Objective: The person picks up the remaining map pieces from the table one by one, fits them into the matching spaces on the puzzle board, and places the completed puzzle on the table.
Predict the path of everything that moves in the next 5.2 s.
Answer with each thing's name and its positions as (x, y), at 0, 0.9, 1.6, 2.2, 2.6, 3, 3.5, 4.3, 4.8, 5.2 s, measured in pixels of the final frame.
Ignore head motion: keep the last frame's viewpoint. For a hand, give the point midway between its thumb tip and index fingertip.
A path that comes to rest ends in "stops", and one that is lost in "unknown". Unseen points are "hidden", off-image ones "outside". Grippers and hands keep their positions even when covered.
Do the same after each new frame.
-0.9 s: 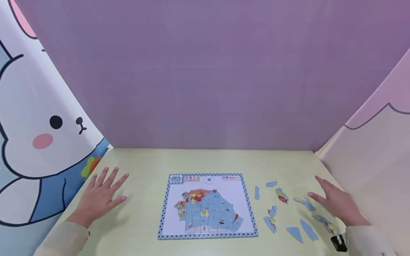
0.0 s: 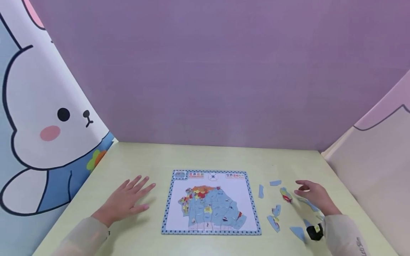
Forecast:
green and red map puzzle piece: (286, 195) (286, 195) (286, 194) (285, 193) (285, 192) (284, 193) (282, 193) (273, 191) (269, 192) (266, 191)
left hand: (150, 196) (166, 202) (171, 210) stops
right hand: (295, 187) (284, 191) (287, 193) (284, 195) (285, 196) (285, 195) (286, 192) (277, 191) (273, 192) (270, 191)

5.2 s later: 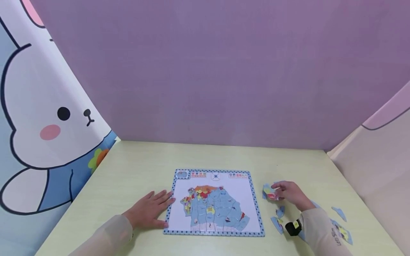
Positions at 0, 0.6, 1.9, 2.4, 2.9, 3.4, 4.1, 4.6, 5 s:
green and red map puzzle piece: (270, 192) (264, 191) (251, 190) (245, 190) (239, 190) (235, 189) (230, 189) stops
right hand: (274, 191) (266, 190) (254, 189) (247, 189) (241, 189) (237, 187) (232, 186) stops

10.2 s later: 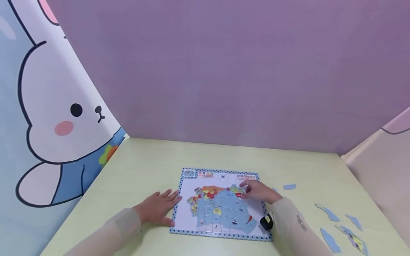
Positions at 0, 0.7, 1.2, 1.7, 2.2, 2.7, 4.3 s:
curved blue puzzle piece with pale yellow patch: (328, 213) (328, 213) (328, 213) (328, 213) (328, 213) (327, 212) (319, 210)
right hand: (240, 193) (267, 194) (296, 199) (318, 207) (329, 212) (327, 213) (324, 212)

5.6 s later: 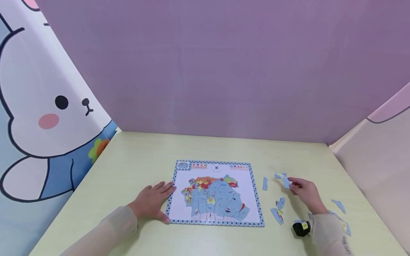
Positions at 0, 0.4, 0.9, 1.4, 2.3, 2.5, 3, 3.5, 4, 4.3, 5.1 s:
curved blue puzzle piece with pale yellow patch: (284, 180) (271, 178) (262, 177) (251, 175) (240, 177) (240, 177) stops
right hand: (290, 183) (277, 181) (267, 179) (257, 178) (245, 180) (244, 180) (244, 180) (244, 182) stops

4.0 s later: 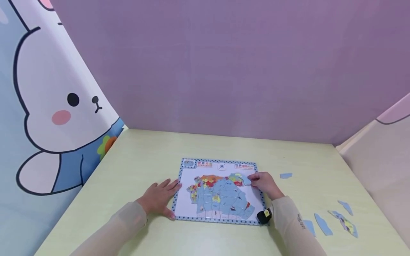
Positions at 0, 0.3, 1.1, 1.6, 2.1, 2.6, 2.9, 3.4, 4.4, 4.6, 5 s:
narrow blue strip puzzle piece: (271, 182) (271, 182) (271, 182) (271, 182) (271, 182) (271, 182) (271, 182) (271, 182) (271, 183) (270, 182) (262, 173)
right hand: (249, 181) (248, 182) (247, 183) (245, 183) (246, 184) (253, 179) (264, 176) (271, 179) (272, 187) (273, 186) (266, 177)

